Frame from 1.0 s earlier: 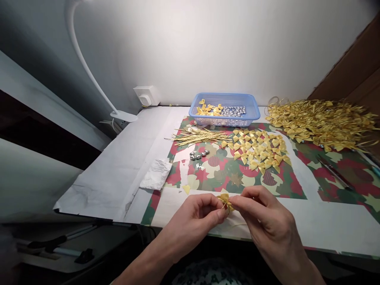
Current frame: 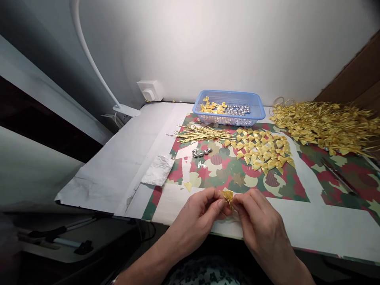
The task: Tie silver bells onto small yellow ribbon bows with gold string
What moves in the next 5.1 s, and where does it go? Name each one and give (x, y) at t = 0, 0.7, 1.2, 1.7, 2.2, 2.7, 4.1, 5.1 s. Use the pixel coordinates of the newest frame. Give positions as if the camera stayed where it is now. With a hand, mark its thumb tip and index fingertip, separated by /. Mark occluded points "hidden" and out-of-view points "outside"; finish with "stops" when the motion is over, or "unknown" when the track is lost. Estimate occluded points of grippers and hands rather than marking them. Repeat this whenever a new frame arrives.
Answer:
yellow ribbon bow with silver bell and gold loop: (229, 197) (226, 193) (229, 198) (229, 201) (226, 198) (229, 206) (229, 225) (228, 220)
thin gold thread with needle: (234, 220) (227, 223) (246, 192) (256, 187) (222, 212) (233, 216) (262, 196) (238, 203)
left hand: (227, 198)/(230, 211) (232, 204)/(234, 215) (233, 203)/(229, 213) (230, 201)/(223, 211) (226, 196)/(223, 206) (227, 199)/(223, 212) (223, 210)/(220, 225) (224, 209)/(221, 220)
right hand: (240, 202)/(234, 210) (237, 202)/(226, 196) (259, 178)/(259, 183) (292, 168)/(297, 173) (243, 223)/(225, 218) (235, 218)/(234, 229) (274, 199)/(266, 199) (235, 237)/(237, 251)

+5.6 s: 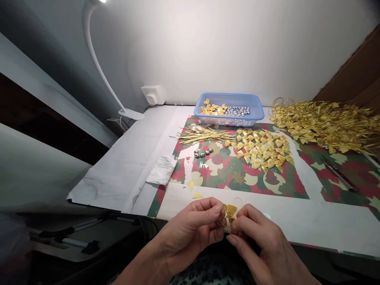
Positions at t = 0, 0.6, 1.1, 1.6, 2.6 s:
yellow ribbon bow with silver bell and gold loop: (229, 213) (237, 212) (237, 214) (235, 220) (224, 202)
thin gold thread with needle: (239, 200) (240, 212) (242, 222) (250, 212) (260, 195)
left hand: (225, 207)/(221, 216) (231, 211)/(229, 222) (227, 208)/(226, 220) (223, 201)/(219, 219) (209, 189)/(211, 202)
right hand: (236, 235)/(240, 249) (233, 238)/(233, 249) (241, 230)/(253, 248) (260, 209)/(255, 211) (286, 193)/(284, 198)

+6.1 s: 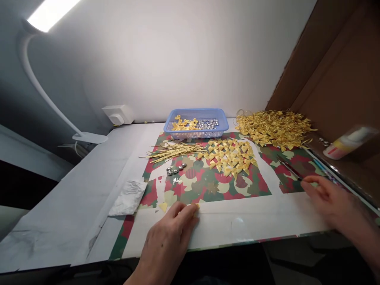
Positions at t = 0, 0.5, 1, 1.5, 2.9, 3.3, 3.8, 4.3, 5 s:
yellow ribbon bow with silver bell and gold loop: (197, 207) (198, 209) (195, 213) (197, 225) (189, 226) (196, 228) (211, 271) outside (230, 284)
thin gold thread with needle: (252, 197) (254, 196) (243, 197) (244, 198) (253, 214) stops
red and black thread snips: (291, 169) (287, 164) (237, 217) (215, 229) (223, 183) (229, 187) stops
left hand: (192, 215)/(198, 211) (193, 213)/(199, 209) (194, 216)/(197, 219) (195, 227)/(198, 228) (197, 230)/(196, 215) (201, 228)/(202, 221) (188, 275)/outside outside outside
right hand: (304, 181)/(304, 183) (292, 163)/(294, 169) (245, 224)/(234, 220) (223, 243)/(214, 228) (228, 185)/(222, 179) (205, 234)/(201, 240) (233, 275)/(234, 244) (232, 279)/outside (244, 269)/(238, 274)

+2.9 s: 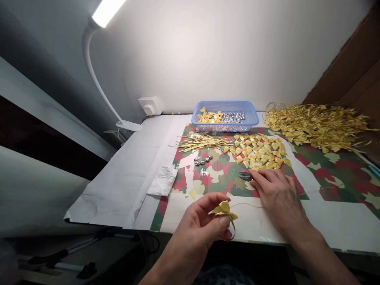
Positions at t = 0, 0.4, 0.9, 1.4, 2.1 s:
yellow ribbon bow with silver bell and gold loop: (225, 211) (233, 214) (261, 257) (280, 284) (285, 275)
red and black thread snips: (252, 177) (261, 182) stops
left hand: (234, 217)/(230, 202) (240, 216)/(239, 209) (238, 255)/(260, 284) outside/(283, 279) outside
right hand: (257, 179)/(250, 173) (244, 222)/(237, 227) (283, 267)/(282, 238) (280, 271)/(277, 283) (304, 266)/(286, 268)

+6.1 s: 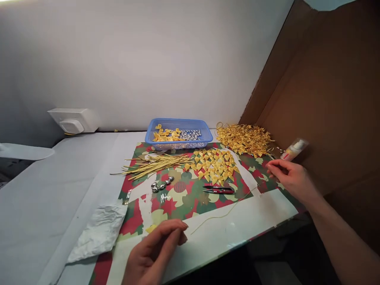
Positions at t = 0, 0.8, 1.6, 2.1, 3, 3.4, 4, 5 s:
thin gold thread with needle: (229, 211) (246, 204) (247, 213) (246, 215) (256, 223) (257, 223) (260, 225) (258, 234)
right hand: (266, 164)/(267, 167) (206, 231)/(196, 226) (202, 244)/(196, 251) (202, 245)/(197, 254) (211, 259)/(202, 274) (209, 262)/(201, 275) (224, 270)/outside (218, 268)/outside

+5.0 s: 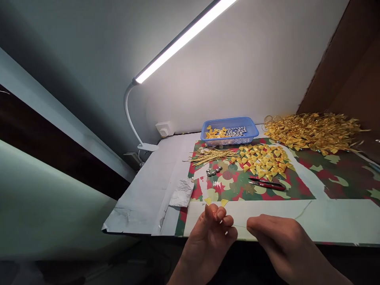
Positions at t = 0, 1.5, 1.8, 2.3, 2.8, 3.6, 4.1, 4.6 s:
thin gold thread with needle: (300, 215) (303, 211) (302, 212) (302, 213) (306, 211) (255, 219) (302, 219) (310, 214)
left hand: (210, 205)/(217, 217) (212, 212)/(207, 200) (190, 201)/(187, 190) (192, 208)/(188, 195) (193, 200)/(198, 193) (248, 233)/(243, 243) (231, 230)/(229, 242) (261, 246)/(266, 256)
right hand: (257, 230)/(262, 248) (258, 224)/(254, 233) (251, 225)/(253, 238) (251, 224)/(251, 236) (250, 217)/(250, 229) (268, 212)/(263, 222) (261, 240)/(260, 257) (274, 238)/(277, 258)

